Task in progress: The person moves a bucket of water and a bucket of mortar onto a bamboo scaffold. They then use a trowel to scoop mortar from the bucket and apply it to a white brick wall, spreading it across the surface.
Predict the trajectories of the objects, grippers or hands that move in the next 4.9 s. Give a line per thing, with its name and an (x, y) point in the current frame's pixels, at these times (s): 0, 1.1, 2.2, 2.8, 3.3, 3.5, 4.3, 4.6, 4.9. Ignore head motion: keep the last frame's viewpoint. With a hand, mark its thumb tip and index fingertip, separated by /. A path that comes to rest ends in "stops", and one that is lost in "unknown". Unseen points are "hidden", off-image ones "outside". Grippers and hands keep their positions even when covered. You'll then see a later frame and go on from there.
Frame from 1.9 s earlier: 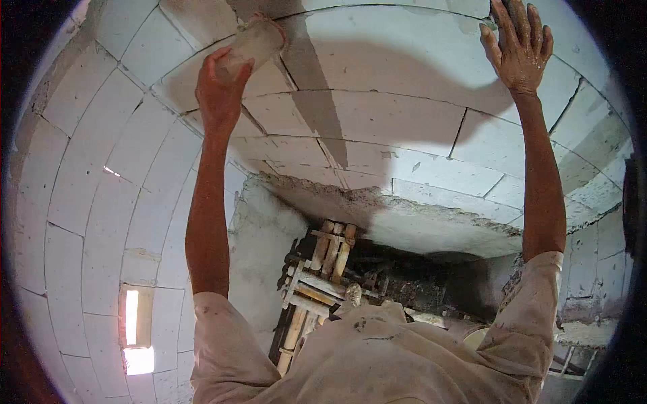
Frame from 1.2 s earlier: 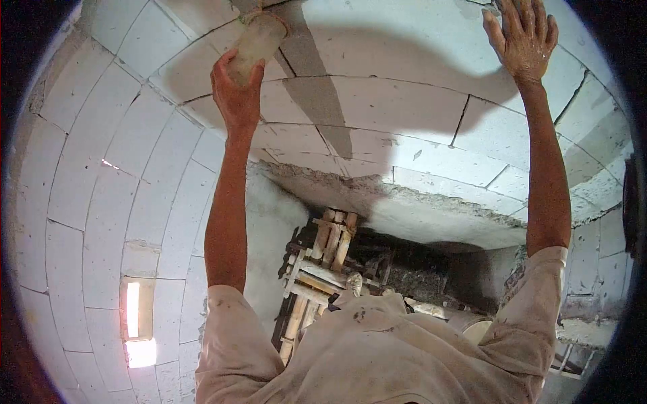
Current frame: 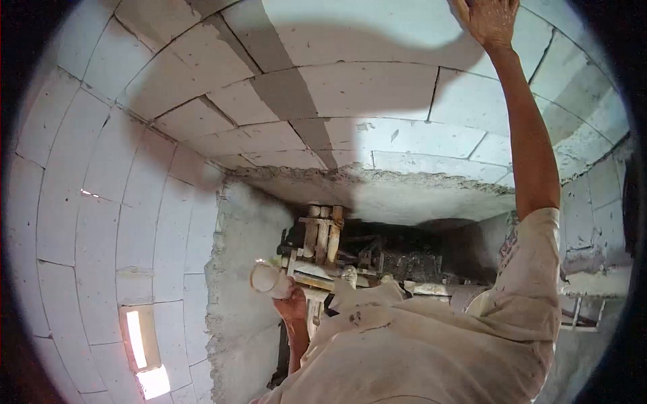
translucent plastic cup: (271, 280) (323, 260) (498, 271) (439, 323) (476, 331) (497, 317) hidden hidden hidden
left hand: (273, 284)/(281, 272) (314, 252)/(329, 259) (288, 263)/(284, 263) (319, 268)/(315, 259) (416, 39)/(418, 1) unknown
right hand: outside (308, 278)/(324, 254) (489, 286)/(507, 287) (430, 323)/(440, 332) (457, 341)/(473, 349) unknown

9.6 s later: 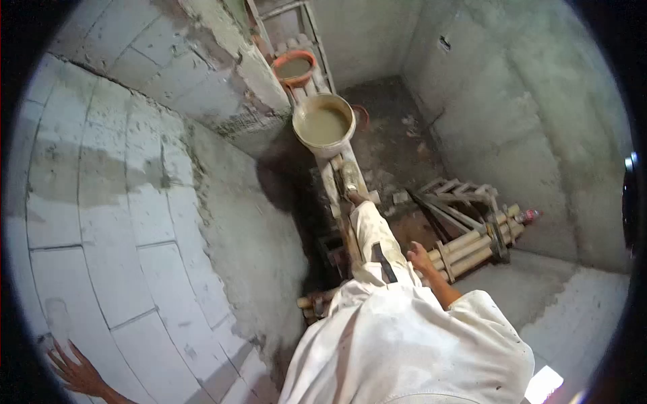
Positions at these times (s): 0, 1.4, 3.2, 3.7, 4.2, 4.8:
orange mortar bucket with yellow handle: (293, 70) (293, 70) (293, 70) hidden hidden (417, 125)
right hand: (409, 249)/(411, 238) (382, 176)/(387, 170) unknown

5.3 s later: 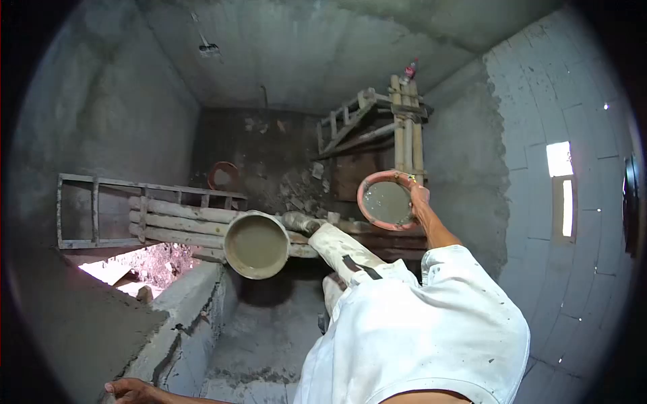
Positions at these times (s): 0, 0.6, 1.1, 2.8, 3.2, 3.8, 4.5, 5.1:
orange mortar bucket with yellow handle: (390, 201) (374, 214) (355, 224) (317, 248) stops
right hand: (411, 178)/(411, 180) (394, 203)/(397, 211) (363, 222)/(365, 223) unknown

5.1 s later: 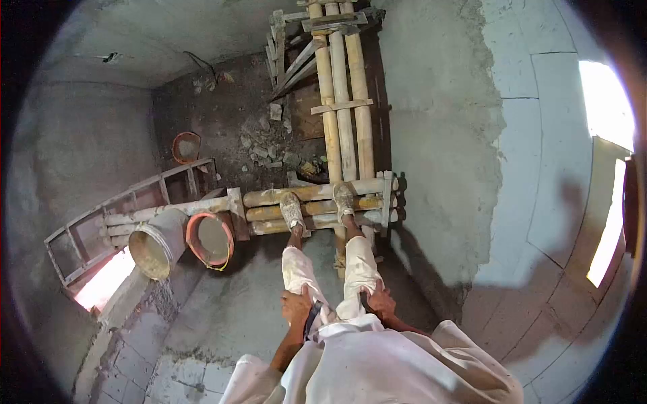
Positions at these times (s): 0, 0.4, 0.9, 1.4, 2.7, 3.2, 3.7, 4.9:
left hand: (306, 284)/(283, 291) (302, 283)/(282, 289) (301, 283)/(285, 291) (304, 288)/(294, 298) outside outside outside (256, 267)/(257, 261)
right hand: (364, 287)/(381, 279) (363, 284)/(381, 275) (368, 279)/(383, 267) (369, 268)/(384, 257) (288, 268)/(298, 251) (302, 272)/(313, 256) (319, 267)/(327, 252) (408, 210)/(408, 203)

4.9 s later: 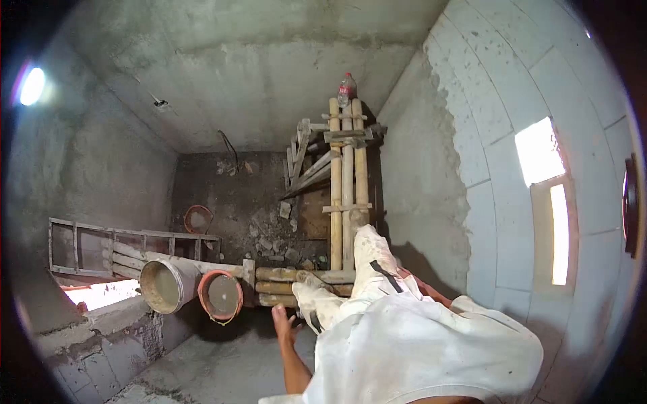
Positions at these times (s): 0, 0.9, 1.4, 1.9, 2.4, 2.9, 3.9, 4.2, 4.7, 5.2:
metal trowel with wooden handle: hidden (348, 131) (348, 140) (361, 139) (296, 204) (226, 295) (225, 290) (229, 297) (230, 296) (219, 282)
left hand: (280, 303)/(276, 305) (337, 248)/(325, 265) (325, 227)/(313, 242) (338, 251)/(325, 267) (338, 280)/(337, 299) (326, 313)/(328, 318) (323, 319)/(324, 321) (322, 318)/(324, 319) stops
right hand: (396, 265)/(396, 264) (350, 139)/(344, 136) (334, 143)/(329, 142) (368, 142)/(366, 136) (319, 199)/(312, 196) (227, 283)/(223, 286) (217, 281)/(217, 280) (223, 292)/(219, 289) (225, 291)/(221, 289) (212, 287)/(212, 287)

